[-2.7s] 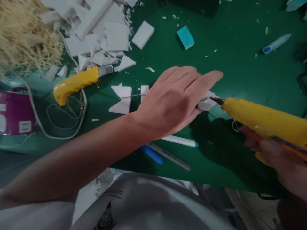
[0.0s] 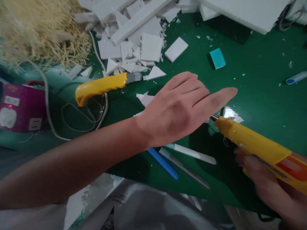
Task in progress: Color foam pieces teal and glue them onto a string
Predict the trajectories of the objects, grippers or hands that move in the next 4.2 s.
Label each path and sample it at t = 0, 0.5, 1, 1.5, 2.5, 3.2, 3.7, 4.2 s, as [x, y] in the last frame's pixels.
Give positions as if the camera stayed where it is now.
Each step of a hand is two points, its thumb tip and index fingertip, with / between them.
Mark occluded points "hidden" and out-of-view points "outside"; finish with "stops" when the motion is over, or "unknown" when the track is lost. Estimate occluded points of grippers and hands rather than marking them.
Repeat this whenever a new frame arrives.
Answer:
yellow hot glue gun: hidden [270, 153] [273, 154] [271, 152] [270, 152] [273, 156] [276, 160] hidden
left hand: [207, 103]/[233, 92] [206, 103]/[234, 96] [206, 109]/[229, 97] [207, 108]/[230, 99] [205, 115]/[224, 98] [198, 119]/[221, 90] [186, 113]/[208, 87] [175, 102]/[203, 80]

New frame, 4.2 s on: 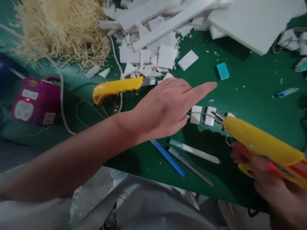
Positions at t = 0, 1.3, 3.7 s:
yellow hot glue gun: hidden [249, 145] [257, 148]
left hand: [187, 106]/[213, 89] [197, 103]/[214, 94] [185, 119]/[202, 89]

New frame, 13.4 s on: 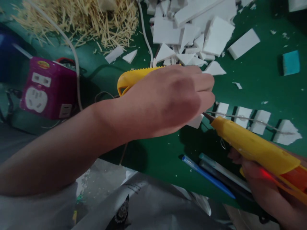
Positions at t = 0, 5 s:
yellow hot glue gun: [273, 160] outside
left hand: [199, 105]/[188, 110] [204, 100]/[226, 83]
right hand: [239, 163]/[238, 155] outside

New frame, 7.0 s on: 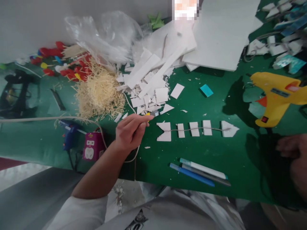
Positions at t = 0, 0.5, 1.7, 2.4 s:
yellow utility knife: [147, 114] [147, 114] [137, 124] [132, 139]
left hand: [145, 123]/[155, 120] [144, 126]/[151, 122] [134, 129]/[135, 122] [136, 151]/[143, 138]

